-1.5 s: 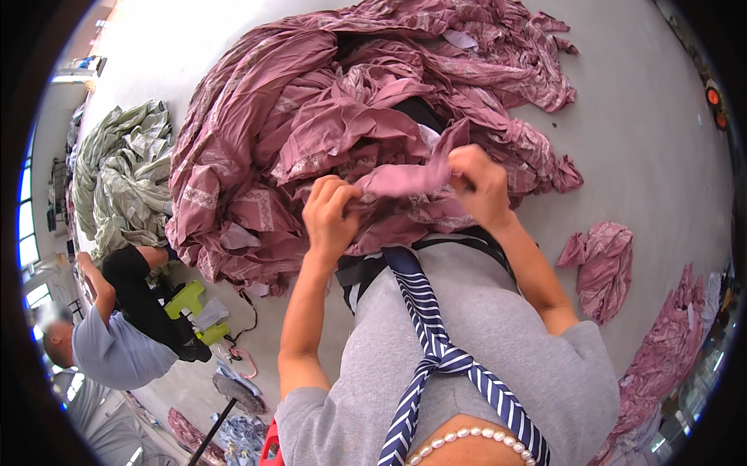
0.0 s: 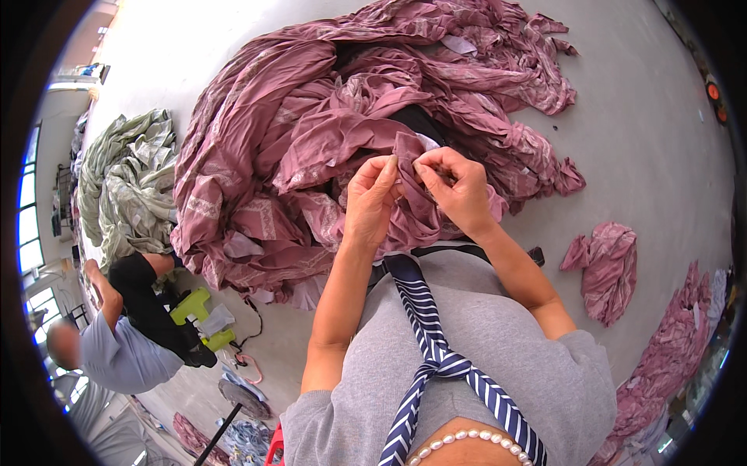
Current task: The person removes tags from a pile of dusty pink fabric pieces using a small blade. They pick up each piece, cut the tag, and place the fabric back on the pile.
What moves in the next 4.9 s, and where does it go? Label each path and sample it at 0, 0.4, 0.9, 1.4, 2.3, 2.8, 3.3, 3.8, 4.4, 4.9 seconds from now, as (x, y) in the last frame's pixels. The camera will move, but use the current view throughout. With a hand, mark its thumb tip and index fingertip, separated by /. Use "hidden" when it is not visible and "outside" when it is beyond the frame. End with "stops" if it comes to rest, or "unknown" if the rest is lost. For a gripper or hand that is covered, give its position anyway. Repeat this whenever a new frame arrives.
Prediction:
dusty pink fabric piece: (411, 186) (405, 190) (408, 192) (406, 190) (402, 205) (397, 204) (396, 203) (384, 207) (396, 222) (395, 224)
thread snips with black blades: (445, 175) (448, 175) (467, 154) (476, 143) (446, 156) (452, 162) (441, 162) (426, 226) (421, 184) (419, 185)
left hand: (387, 163)/(394, 161) (379, 162)/(384, 165) (397, 188)/(392, 165) (367, 170)/(383, 169) (381, 170)/(398, 170) (370, 163)/(388, 162) (368, 163)/(380, 163) (370, 182)/(358, 171) (388, 197)/(367, 184) (389, 202)/(368, 185)
right hand: (417, 171)/(419, 165) (423, 172)/(421, 165) (445, 158)/(442, 161) (455, 143)/(450, 147) (435, 165)/(441, 144) (428, 186)/(440, 152) (410, 168)/(422, 153) (418, 216)/(418, 195) (417, 197)/(427, 169) (416, 202)/(423, 169)

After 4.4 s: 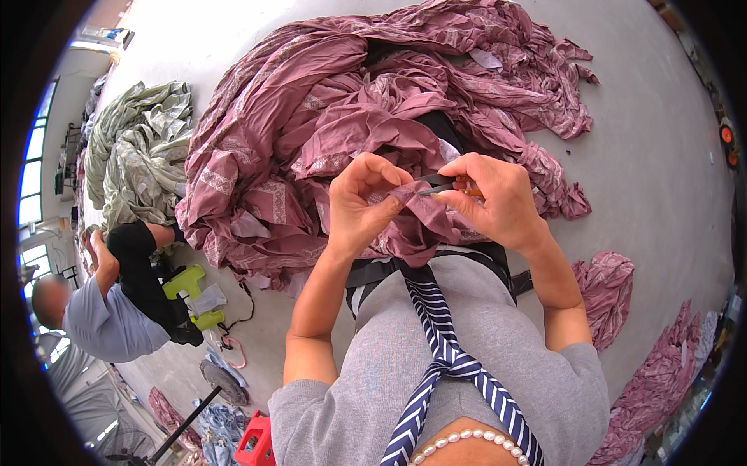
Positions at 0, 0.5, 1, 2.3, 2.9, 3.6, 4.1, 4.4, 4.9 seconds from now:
dusty pink fabric piece: (414, 219) (413, 221) (411, 227) (418, 173) (400, 187) (397, 198) (405, 192) (404, 199) (411, 194)
thread snips with black blades: (444, 185) (442, 187) (432, 191) (481, 143) (442, 166) (418, 178) (448, 167) (427, 178) (443, 173)
left hand: (409, 194)/(391, 178) (410, 199)/(392, 180) (406, 201)/(395, 178) (400, 204)/(389, 176) (382, 205)/(377, 178) (383, 172)/(394, 179) (378, 185)/(384, 177) (384, 190)/(390, 181) (382, 192)/(380, 182)
right hand: (439, 197)/(451, 172) (437, 202)/(447, 172) (427, 207)/(437, 180) (457, 150)/(458, 151) (412, 177)/(410, 171) (405, 179)/(412, 165) (431, 175)/(443, 159) (417, 182)/(427, 166) (430, 185)/(429, 167)

